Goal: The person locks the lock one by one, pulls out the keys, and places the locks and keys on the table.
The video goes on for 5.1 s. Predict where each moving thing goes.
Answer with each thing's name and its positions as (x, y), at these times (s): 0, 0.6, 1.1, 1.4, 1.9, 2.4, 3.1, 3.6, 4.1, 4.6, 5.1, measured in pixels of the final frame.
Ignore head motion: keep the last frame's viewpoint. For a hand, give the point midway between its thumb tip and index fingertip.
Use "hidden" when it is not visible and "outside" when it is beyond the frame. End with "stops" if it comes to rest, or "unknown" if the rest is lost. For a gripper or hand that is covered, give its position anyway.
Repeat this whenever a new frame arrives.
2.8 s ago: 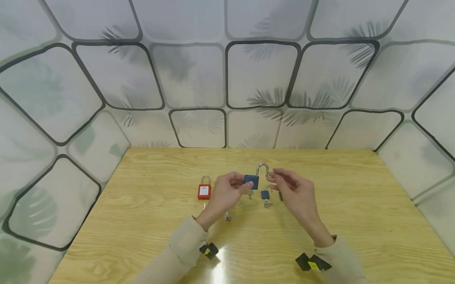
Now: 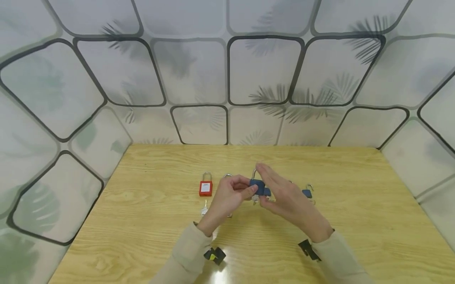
large blue padlock: (257, 186) (257, 189) (256, 189) (256, 189) (253, 185) (250, 181) (250, 181) (251, 181) (251, 182) (247, 179) (247, 180)
left hand: (256, 186) (257, 189) (255, 188) (256, 188) (253, 185) (249, 180) (250, 180) (250, 180) (249, 181) (245, 177) (245, 179)
right hand: (259, 182) (259, 184) (257, 186) (257, 186) (258, 183) (259, 185) (252, 195) (250, 196) (249, 198) (246, 204) (250, 209)

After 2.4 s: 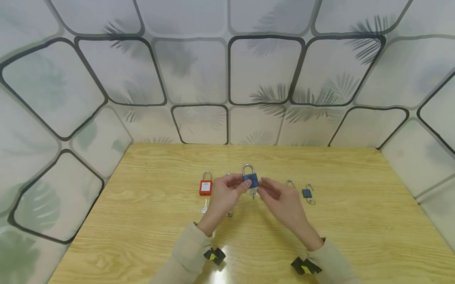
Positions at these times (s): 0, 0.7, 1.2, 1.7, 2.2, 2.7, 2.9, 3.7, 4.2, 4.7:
silver key on ring: (253, 193) (253, 194) (252, 195) (251, 196) (249, 197) (251, 201) (251, 204) (250, 207) stops
right hand: (259, 185) (252, 194) (250, 196) (249, 198) (246, 203) (250, 208) (251, 211) stops

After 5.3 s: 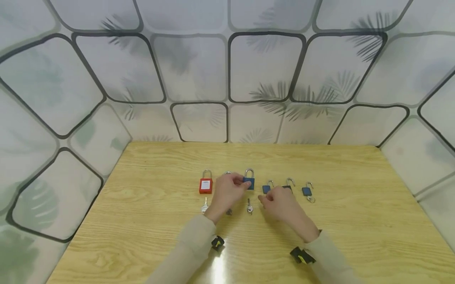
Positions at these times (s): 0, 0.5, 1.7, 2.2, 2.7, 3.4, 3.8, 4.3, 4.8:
left hand: (248, 182) (250, 187) (246, 185) (264, 186) (266, 193) (267, 192) (267, 196) (269, 189) (271, 187)
right hand: (264, 204) (270, 202) (273, 202) (276, 201) (280, 195) (283, 194) (283, 194) (284, 188) (282, 175)

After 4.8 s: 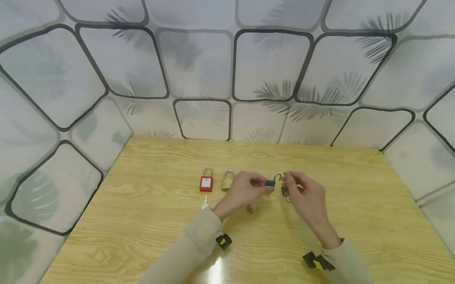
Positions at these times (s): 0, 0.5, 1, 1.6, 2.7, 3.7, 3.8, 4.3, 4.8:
small blue padlock: (270, 183) (273, 187) (274, 189) (272, 187) (271, 189) stops
right hand: (284, 175) (281, 175) (277, 177) (275, 181) (272, 186) (270, 190) stops

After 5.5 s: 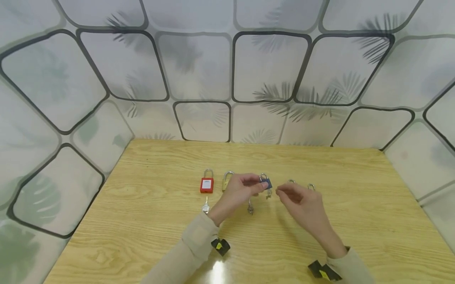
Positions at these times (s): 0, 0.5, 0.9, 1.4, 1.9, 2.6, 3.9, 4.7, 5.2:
small silver key on ring: (269, 194) (271, 196) (271, 199) (271, 200) (270, 200) (273, 204) (271, 212) stops
right hand: (277, 191) (272, 194) (270, 195) (270, 199) (270, 200) (272, 208) (272, 209) (285, 202) (286, 202)

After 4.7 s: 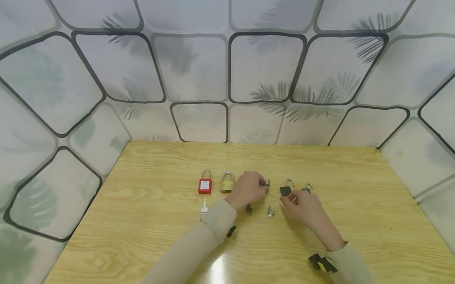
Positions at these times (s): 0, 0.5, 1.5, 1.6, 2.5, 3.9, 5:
black padlock with key: (286, 191) (286, 191) (287, 189) (287, 189) (289, 189) (295, 180) (284, 183)
left hand: (265, 190) (261, 188) (285, 192) (286, 195) (288, 196) (298, 183) (285, 185)
right hand: (283, 202) (284, 201) (296, 188) (297, 187) (297, 184) (309, 177) (301, 170)

